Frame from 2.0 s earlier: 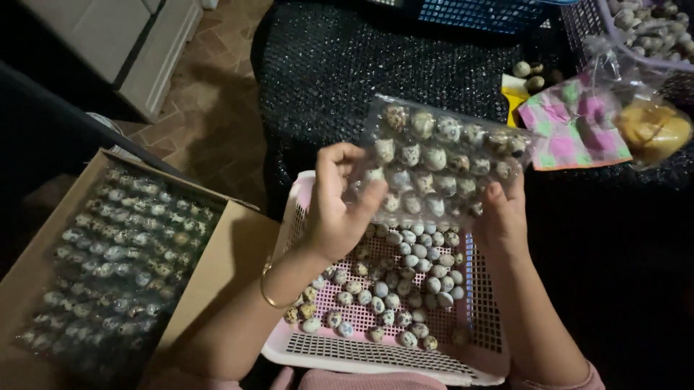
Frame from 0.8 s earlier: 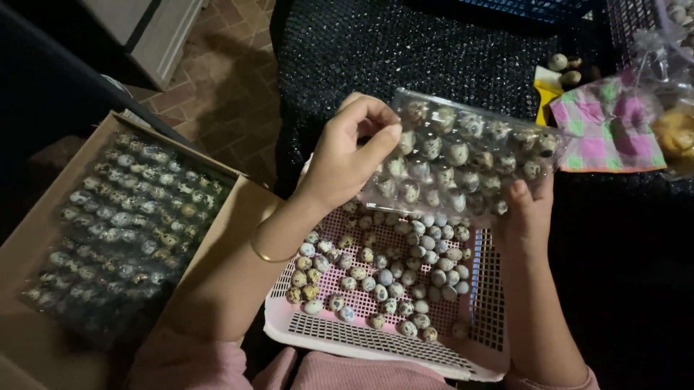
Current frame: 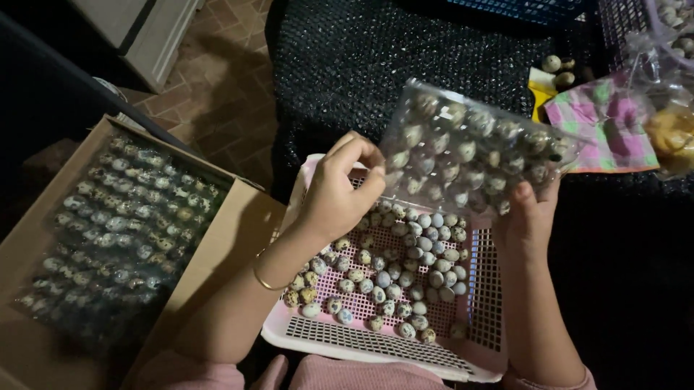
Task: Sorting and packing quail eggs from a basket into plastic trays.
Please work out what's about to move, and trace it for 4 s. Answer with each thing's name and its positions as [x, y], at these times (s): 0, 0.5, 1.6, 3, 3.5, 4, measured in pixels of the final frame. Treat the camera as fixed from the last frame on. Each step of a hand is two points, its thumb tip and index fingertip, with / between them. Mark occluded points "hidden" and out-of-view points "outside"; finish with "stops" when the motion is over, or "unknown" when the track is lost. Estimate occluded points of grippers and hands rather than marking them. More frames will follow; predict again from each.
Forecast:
clear plastic tray of quail eggs: [475, 153] [465, 142] [461, 142] [461, 146] [412, 187] [410, 209]
left hand: [381, 169]/[378, 162] [395, 189]/[392, 184] [431, 204]/[423, 220] [418, 243]/[411, 204] [381, 196]/[382, 165] [385, 223]/[378, 185]
right hand: [522, 177]/[546, 141] [516, 176]/[543, 145] [509, 174]/[532, 150] [510, 172]/[527, 149] [474, 195]/[473, 167] [490, 198]/[491, 196]

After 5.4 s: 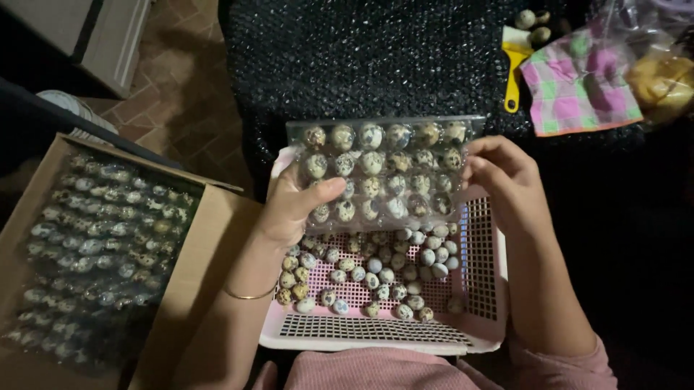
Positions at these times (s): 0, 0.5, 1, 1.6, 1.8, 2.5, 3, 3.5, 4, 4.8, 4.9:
clear plastic tray of quail eggs: [384, 173] [386, 183] [396, 182] [404, 165] [408, 162] [402, 169] [428, 141] [433, 147] [447, 128] [436, 124] [436, 122]
left hand: [352, 189]/[341, 161] [359, 195]/[352, 169] [372, 195]/[364, 173] [334, 153]/[337, 151] [331, 148]/[332, 144] [326, 150]/[331, 151] [344, 149]/[348, 141] [344, 170]/[345, 166] [371, 178]/[363, 171] [372, 163]/[374, 174] [386, 173]/[383, 179]
right hand: [469, 164]/[464, 155] [457, 167]/[453, 167] [466, 165]/[463, 165] [455, 161]/[453, 136] [456, 160]/[460, 134] [454, 168]/[461, 138] [481, 144]/[493, 122] [493, 160]/[491, 137] [517, 145]/[511, 125] [498, 148]/[508, 130] [501, 142]/[506, 126]

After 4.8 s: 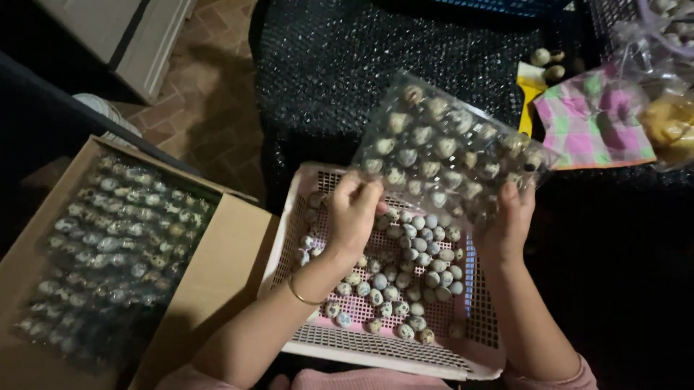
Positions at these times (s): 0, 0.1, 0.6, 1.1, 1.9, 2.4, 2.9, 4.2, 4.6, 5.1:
clear plastic tray of quail eggs: [449, 152] [449, 149] [443, 150] [448, 142] [472, 153] [435, 193] [423, 173] [402, 163] [408, 170] [411, 169]
left hand: [384, 185]/[385, 196] [396, 196]/[393, 201] [414, 207]/[413, 214] [459, 229]/[451, 230] [389, 184]/[408, 186] [395, 192]/[403, 156] [384, 169]/[389, 147] [357, 185]/[360, 151] [365, 195]/[363, 162] [368, 187]/[369, 155]
right hand: [510, 179]/[520, 161] [513, 173]/[519, 157] [496, 187]/[511, 161] [511, 179]/[517, 152] [536, 178]/[529, 154] [496, 190]/[493, 159] [546, 176]/[507, 155] [499, 190]/[499, 174] [518, 154]/[526, 154] [524, 151]/[519, 137]

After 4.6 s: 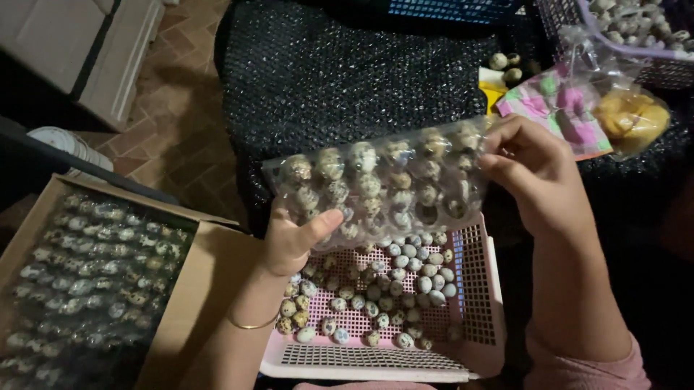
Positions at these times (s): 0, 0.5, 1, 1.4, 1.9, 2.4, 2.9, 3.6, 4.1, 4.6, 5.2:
clear plastic tray of quail eggs: [382, 184] [385, 183] [367, 157] [369, 156] [361, 127] [362, 112] [375, 98] [376, 102] [399, 97] [423, 121] [456, 122]
left hand: [342, 212]/[337, 180] [344, 205]/[342, 173] [321, 187]/[320, 150] [331, 187]/[327, 154] [331, 168]/[329, 161] [313, 172]/[300, 127] [333, 183]/[313, 146] [337, 173]/[335, 211] [349, 171]/[338, 156] [381, 164]/[385, 144] [369, 191]/[373, 183]
right hand: [486, 160]/[494, 159] [491, 156]/[486, 143] [469, 171]/[467, 171] [464, 160]/[460, 156] [458, 156]/[459, 160] [452, 146]/[450, 139] [417, 168]/[424, 175] [390, 200]/[393, 190] [393, 198]/[389, 190] [460, 145]/[442, 122] [476, 158]/[462, 122]

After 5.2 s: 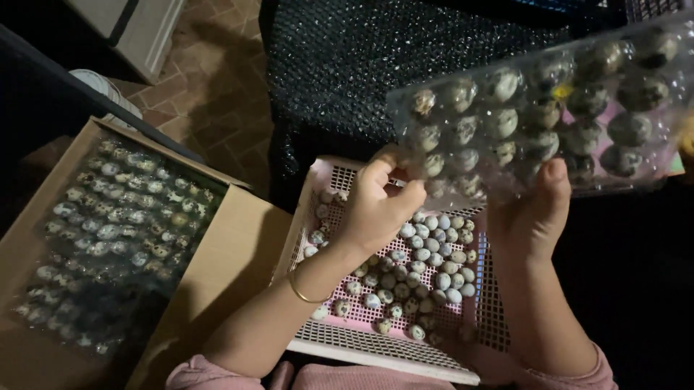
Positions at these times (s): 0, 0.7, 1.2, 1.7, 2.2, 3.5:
clear plastic tray of quail eggs: [534, 122] [526, 124] [535, 127] [461, 134] [444, 165] [434, 150]
left hand: [420, 184]/[426, 176] [405, 153]/[401, 158] [412, 149]/[410, 140] [427, 173]/[426, 133] [394, 177]/[393, 151] [384, 161]/[384, 139]
right hand: [550, 166]/[533, 123] [546, 167]/[530, 145] [544, 172]/[528, 152] [574, 181]/[532, 126] [566, 155]/[564, 147] [532, 189]/[534, 188]

